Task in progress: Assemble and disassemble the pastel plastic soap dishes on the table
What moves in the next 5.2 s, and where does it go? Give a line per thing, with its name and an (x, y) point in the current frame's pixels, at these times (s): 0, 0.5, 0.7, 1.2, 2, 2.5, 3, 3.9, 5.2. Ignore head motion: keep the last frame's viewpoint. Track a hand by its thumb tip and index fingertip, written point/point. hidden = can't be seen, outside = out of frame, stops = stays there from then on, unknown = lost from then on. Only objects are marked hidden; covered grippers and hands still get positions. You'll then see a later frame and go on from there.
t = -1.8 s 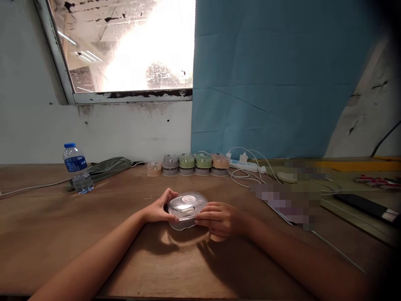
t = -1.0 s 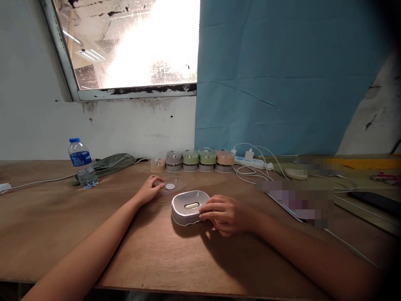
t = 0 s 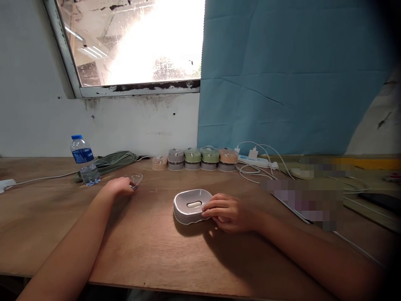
gray slotted soap dish tray: (192, 206) (192, 204) (193, 203) (193, 194) (144, 154) (148, 163) (142, 163) stops
cream soap dish base: (194, 205) hidden hidden hidden (194, 207) (194, 207) (194, 207) (208, 180) (161, 163)
clear soap dish lid: (159, 159) (159, 159) (159, 159) (159, 159) (159, 159) (159, 159) (161, 158) (191, 186) (195, 180)
pink slotted soap dish tray: (159, 164) (159, 164) (159, 164) (159, 164) (159, 164) (159, 164) (162, 164) (195, 194) (195, 190)
left hand: (131, 193)/(137, 189) (177, 211)/(186, 198) (185, 223)/(197, 209) (186, 200)/(191, 191) (145, 159)/(141, 155) (147, 169)/(146, 165) (158, 164)/(158, 155) (199, 191)/(200, 172) (157, 170)/(160, 169)
right hand: (214, 217)/(203, 217) (211, 212)/(204, 207) (212, 210)/(203, 206) (212, 203)/(203, 200) (211, 211)/(205, 212) (211, 210)/(205, 211) (211, 210)/(206, 211) (223, 186)/(219, 182) (216, 203)/(209, 199)

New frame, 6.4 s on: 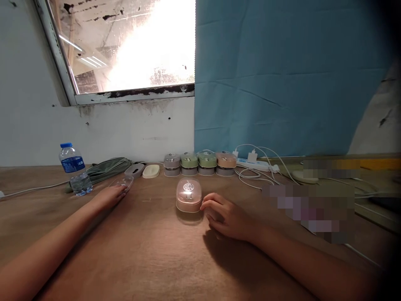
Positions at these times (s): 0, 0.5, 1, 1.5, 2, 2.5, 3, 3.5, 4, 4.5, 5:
clear soap dish lid: (189, 188) (191, 191) (171, 186) (168, 187) (132, 173) (120, 184) stops
pink slotted soap dish tray: (189, 200) (191, 202) (190, 206) (190, 207) (188, 207) (188, 207) (188, 207) (188, 207) (185, 200) (179, 193) (138, 160)
cream soap dish base: hidden hidden (191, 204) (190, 204) (189, 205) (189, 205) (189, 205) (189, 205) (189, 209) (189, 213) (190, 212)
left hand: (125, 194)/(128, 189) (193, 207)/(194, 187) (166, 192)/(168, 182) (163, 194)/(166, 193) (133, 180)/(135, 180) (117, 195)/(118, 193) (117, 195)/(118, 195) (158, 211)/(161, 196) (188, 216)/(191, 208) (177, 201)/(181, 199) (139, 165)/(140, 163)
right hand: (212, 217)/(202, 212) (212, 216)/(201, 207) (211, 224)/(194, 213) (210, 225)/(194, 215) (210, 224)/(194, 215) (209, 224)/(194, 215) (209, 224)/(194, 216) (208, 224)/(191, 215) (205, 225)/(190, 216) (205, 227)/(194, 225) (203, 230)/(193, 228)

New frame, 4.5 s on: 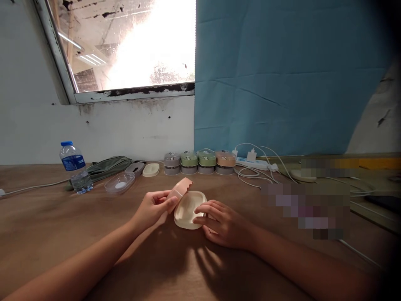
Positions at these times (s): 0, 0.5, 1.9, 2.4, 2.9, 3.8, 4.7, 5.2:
pink slotted soap dish tray: (180, 191) (139, 159) (138, 165) (138, 164) (138, 164) (134, 165) stops
cream soap dish base: (190, 210) (190, 210) (190, 209) (190, 209) (190, 209) (169, 186) (156, 166) (149, 168)
left hand: (178, 198)/(182, 196) (140, 164)/(141, 161) (133, 172)/(136, 171) unknown

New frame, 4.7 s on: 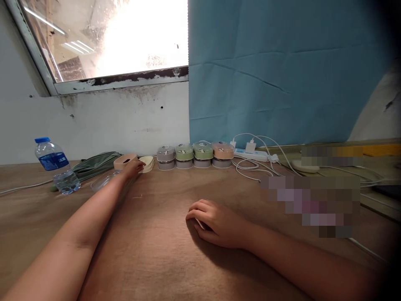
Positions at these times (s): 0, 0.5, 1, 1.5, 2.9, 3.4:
clear soap dish lid: (165, 150) (165, 150) (166, 168) (166, 201) (122, 174) (109, 179)
gray slotted soap dish tray: (165, 156) (165, 156) (165, 177) (164, 215) (173, 212) (125, 159)
left hand: (144, 168)/(146, 167) (159, 160)/(155, 150) unknown
right hand: (199, 225)/(188, 223) (199, 226)/(188, 223) (198, 225)/(186, 220) (200, 224)/(183, 209) (200, 224)/(182, 215) (200, 225)/(183, 215)

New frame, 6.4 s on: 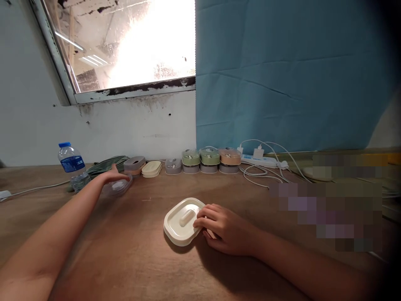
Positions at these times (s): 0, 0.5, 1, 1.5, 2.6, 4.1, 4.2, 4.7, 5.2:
cream soap dish base: (185, 221) (185, 219) (167, 178) (155, 165) (148, 166) stops
clear soap dish lid: (173, 162) (173, 162) (173, 162) (173, 162) (169, 184) (115, 181) stops
gray slotted soap dish tray: (173, 168) (173, 168) (173, 168) (173, 168) (182, 210) (179, 210) (179, 210) (178, 210) (179, 205)
left hand: (130, 177)/(120, 169) (147, 181)/(142, 168) (162, 190)/(164, 193) (153, 170)/(153, 169) (163, 193)/(161, 189) (114, 186)/(117, 185) (115, 187)/(117, 185) (159, 213)/(166, 194) (172, 226)/(181, 209)
right hand: (208, 231)/(196, 231) (206, 229)/(194, 226) (210, 219)/(198, 205) (208, 224)/(202, 224) (207, 228)/(189, 219) stops

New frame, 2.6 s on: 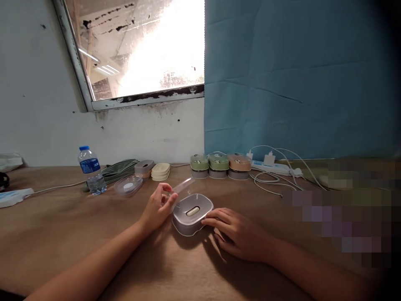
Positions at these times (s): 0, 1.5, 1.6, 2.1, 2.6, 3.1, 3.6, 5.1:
clear soap dish lid: (180, 187) (128, 183) stops
gray slotted soap dish tray: (192, 214) (190, 214) (190, 214) (190, 213) (191, 208) (159, 185) (147, 186) (152, 188)
cream soap dish base: (193, 212) (191, 212) (191, 212) (191, 210) (192, 214) (192, 219) (192, 219) (166, 167)
left hand: (175, 196)/(172, 192) (127, 188)/(129, 186) (127, 188)/(130, 186) (171, 215)/(178, 197) (185, 229)/(193, 213) (164, 195)/(165, 187) (151, 198)/(154, 189) (166, 170)/(166, 166)
right hand: (219, 233)/(201, 223) (218, 233)/(200, 224) (218, 233)/(200, 223) (219, 232)/(200, 223) (219, 233)/(201, 221) (218, 234)/(205, 229) stops

